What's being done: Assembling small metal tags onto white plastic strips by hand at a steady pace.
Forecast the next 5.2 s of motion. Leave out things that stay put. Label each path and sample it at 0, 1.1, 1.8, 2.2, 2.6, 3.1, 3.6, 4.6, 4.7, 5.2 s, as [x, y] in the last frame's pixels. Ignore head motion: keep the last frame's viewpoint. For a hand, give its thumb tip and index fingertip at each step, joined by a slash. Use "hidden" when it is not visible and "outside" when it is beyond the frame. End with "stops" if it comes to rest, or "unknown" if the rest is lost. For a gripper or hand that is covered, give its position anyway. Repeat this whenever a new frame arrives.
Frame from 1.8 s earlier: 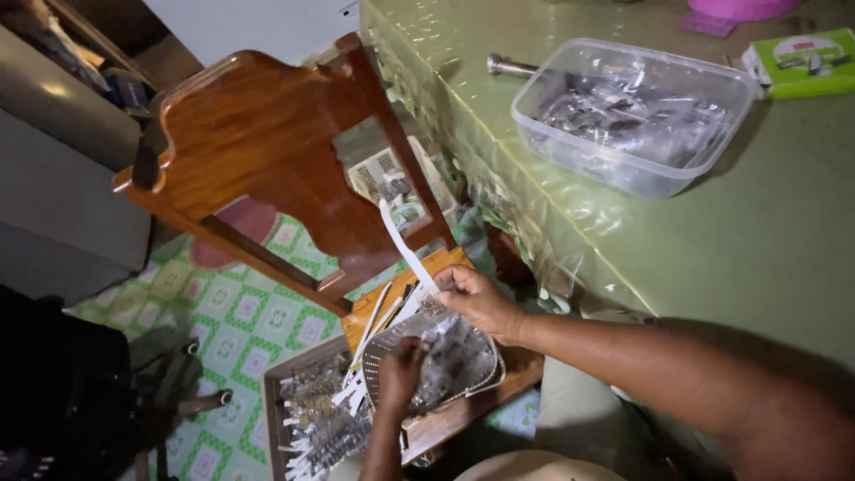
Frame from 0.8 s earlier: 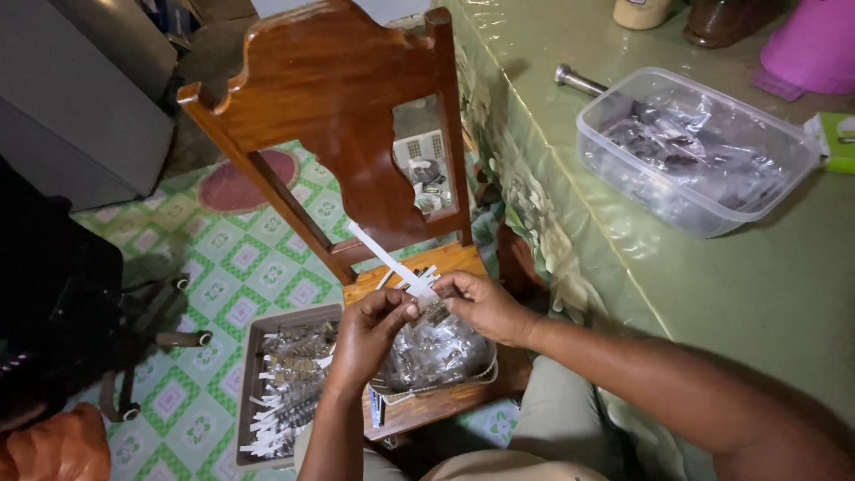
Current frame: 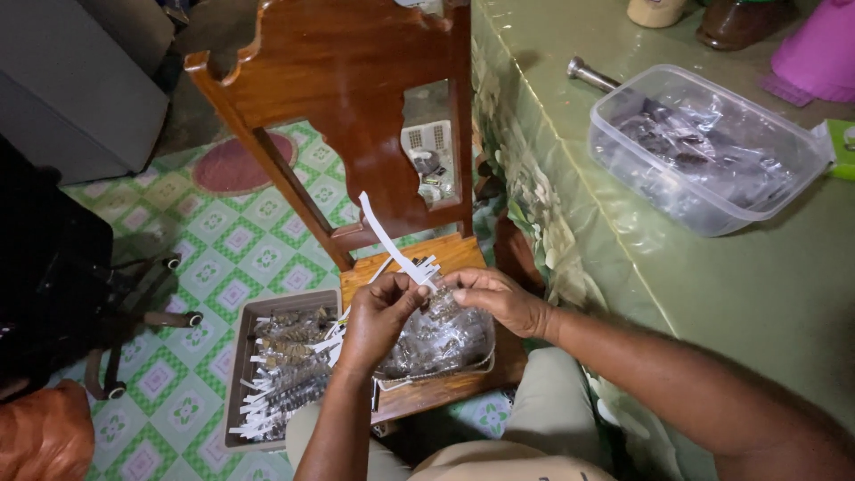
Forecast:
long white strip: [391, 249] [390, 243] [391, 241] [409, 237] [412, 231] [415, 227] [460, 210] [435, 207] [433, 208] [427, 213]
small dark stapler: [373, 390] [373, 390] [373, 390] [373, 390] [371, 372] [369, 356] [367, 344] [389, 313] [391, 311] [395, 307]
small clear packet with brownish contents: [442, 299] [449, 299] [454, 298] [457, 294] [457, 288] [464, 289] [507, 278] [487, 268] [485, 270] [482, 275]
left hand: [434, 289]/[426, 294] [445, 291]/[436, 302] [451, 292]/[442, 298] [341, 290]/[343, 290] [365, 375]/[360, 375] [383, 387]/[370, 382] [374, 353]/[368, 349] [399, 324]/[398, 305] [402, 320]/[401, 299] [406, 317]/[405, 297]
right hand: [455, 289]/[437, 278] [446, 299]/[442, 288] [451, 292]/[448, 286] [455, 284]/[451, 277] [458, 278]/[454, 275] [465, 280]/[463, 276] [511, 264]/[507, 259] [490, 256]/[489, 248] [487, 258]/[484, 251] [483, 264]/[480, 256]

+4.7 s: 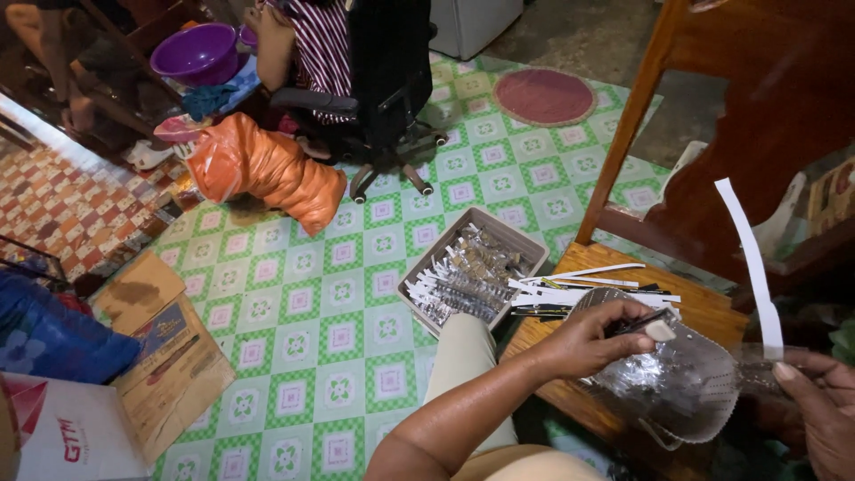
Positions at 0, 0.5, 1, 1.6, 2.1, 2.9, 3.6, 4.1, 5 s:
long white strip: [755, 263] [749, 264] [736, 267] [683, 258] [707, 258] [713, 249] [724, 242] [728, 251] [727, 259]
small dark stapler: [641, 325] [651, 325] [640, 332] [635, 326] [679, 345] [696, 351] [697, 352] [694, 359] [693, 367]
small clear packet with brownish contents: [759, 371] [756, 374] [744, 377] [688, 350] [742, 370] [759, 374] [760, 375] [767, 397] [773, 401]
left hand: [647, 343]/[656, 322] [656, 343]/[662, 324] [650, 351]/[648, 320] [659, 358]/[652, 323] [699, 375]/[694, 337] [731, 380]/[701, 356] [735, 380]/[709, 356] [739, 389]/[708, 369] [742, 395]/[708, 379]
right hand: [778, 362]/[778, 353] [773, 365]/[773, 355] [762, 375]/[755, 362] [720, 365]/[719, 353] [748, 385]/[748, 374] [764, 390]/[758, 383] [764, 390]/[758, 380] [724, 399]/[749, 349] [726, 396]/[751, 384]

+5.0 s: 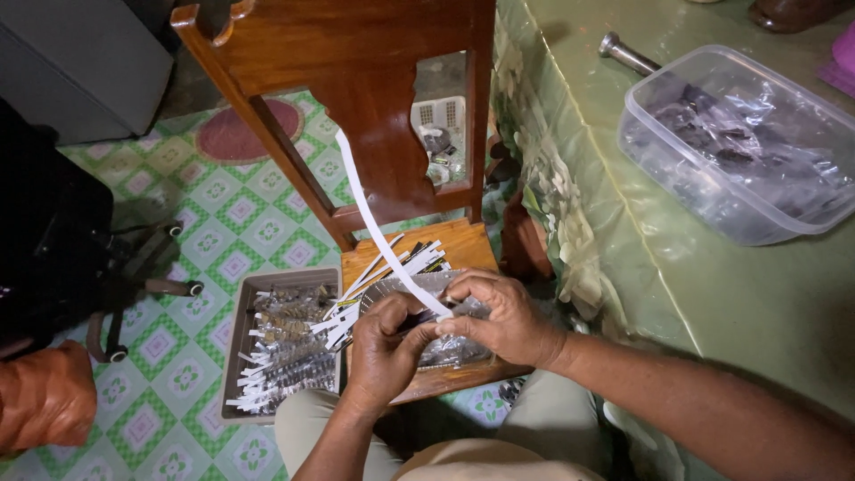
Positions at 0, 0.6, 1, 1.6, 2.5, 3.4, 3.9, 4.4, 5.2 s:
long white strip: [373, 230] [381, 250] [404, 230] [414, 205] [428, 194] [430, 200] [431, 202] [436, 206] [438, 228]
small dark stapler: [419, 318] [421, 304] [360, 300] [353, 375] hidden hidden hidden hidden hidden
small clear packet with brownish contents: [466, 306] [467, 294] [473, 288] [480, 274] [486, 272] [483, 269] [484, 270] [482, 268] hidden
small clear packet with brownish contents: hidden hidden hidden hidden hidden hidden hidden [425, 324] [445, 295]
left hand: [444, 322]/[425, 325] [436, 317]/[423, 299] [378, 306]/[367, 290] [371, 372]/[358, 373] [347, 361]/[335, 367] [409, 345]/[398, 335] [402, 338]/[405, 342] [414, 324]/[415, 319] [430, 288]/[428, 272]
right hand: [440, 328]/[450, 304] [453, 309]/[436, 275] [459, 296]/[457, 278] [464, 282]/[467, 257] [466, 278]/[470, 264] [465, 275]/[467, 252] [467, 276]/[468, 253] [467, 270]/[467, 243] [454, 304]/[444, 283]

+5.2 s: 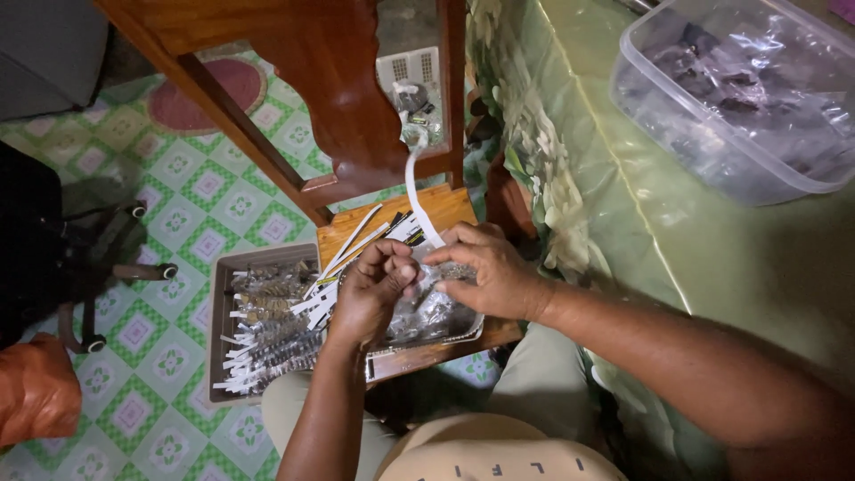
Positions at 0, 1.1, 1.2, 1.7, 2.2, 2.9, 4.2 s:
long white strip: [415, 204] [407, 193] [414, 196] [383, 187] [370, 188] [365, 193] [354, 190]
small clear packet with brownish contents: [427, 277] [428, 274] [427, 271] [438, 262] [439, 265] [437, 270] [445, 264]
left hand: [411, 270]/[408, 252] [420, 277]/[416, 281] [413, 274]/[411, 276] [422, 260]/[418, 253] [420, 260]/[418, 257] [420, 254]/[417, 262] [425, 257]/[421, 269]
right hand: [438, 286]/[426, 264] [444, 267]/[434, 269] [450, 257]/[433, 262] [448, 266]/[431, 237] [443, 272]/[429, 247] [441, 272]/[432, 247] [442, 270]/[441, 260]

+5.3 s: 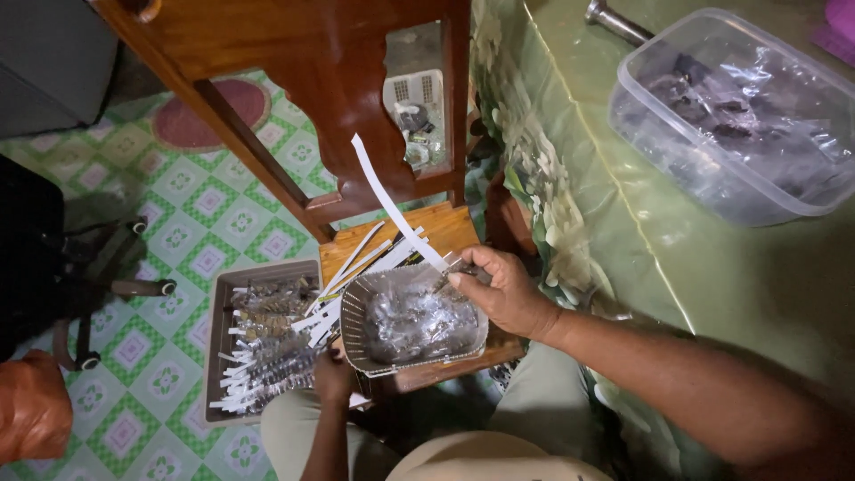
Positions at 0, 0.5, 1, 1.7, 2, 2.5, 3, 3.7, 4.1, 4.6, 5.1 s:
long white strip: [390, 208] [392, 208] [384, 206] [345, 229] [334, 235] [322, 240] [308, 243] [337, 235] [330, 235] [334, 238] [398, 211]
small dark stapler: hidden hidden [270, 329] [390, 316] [400, 316] [407, 316] [410, 313] [417, 318] [419, 319] [411, 308] [326, 296]
small clear packet with brownish contents: [454, 277] [457, 274] [454, 277] [443, 300] [440, 301] [442, 303] [442, 302] [457, 309] [460, 310] [450, 291] [451, 278]
left hand: [353, 350]/[339, 352] [355, 363]/[352, 364] [277, 339]/[264, 318] [405, 333]/[385, 298] [415, 332]/[397, 305] [424, 333]/[407, 315] [425, 325]/[415, 297] [431, 328]/[421, 310] [433, 327]/[424, 306] [425, 314]/[416, 302] [341, 303]/[329, 284]
right hand: [452, 276]/[452, 272] [453, 275]/[456, 274] [452, 278]/[456, 277] [445, 304]/[445, 297] [445, 311]/[444, 302] [447, 314]/[443, 306] [450, 314]/[443, 308] [436, 332]/[430, 295] [434, 334]/[432, 299] [439, 309]/[422, 271] [449, 285]/[445, 267]

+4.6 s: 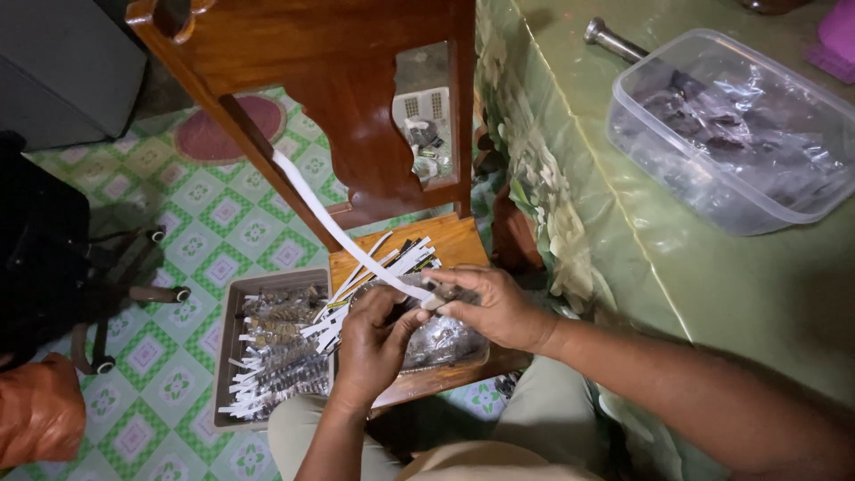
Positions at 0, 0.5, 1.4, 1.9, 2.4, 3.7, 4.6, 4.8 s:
long white strip: [341, 238] [402, 215] [454, 224] [455, 211] [452, 199] [443, 196] stops
small dark stapler: [412, 306] [332, 295] hidden hidden hidden hidden hidden hidden
small clear packet with brownish contents: [450, 291] [452, 280] [459, 269] [465, 262] stops
left hand: [425, 311]/[417, 301] [346, 302]/[335, 285] [363, 374]/[359, 373] [364, 365]/[358, 371] [312, 322]/[302, 318] [456, 330]/[458, 325] [431, 317]/[431, 304] [429, 315]/[429, 301]
right hand: [439, 308]/[423, 271] [450, 287]/[447, 269] [467, 255]/[461, 245] [471, 251]/[467, 242] [472, 246]/[470, 238] [466, 247]/[464, 235] stops

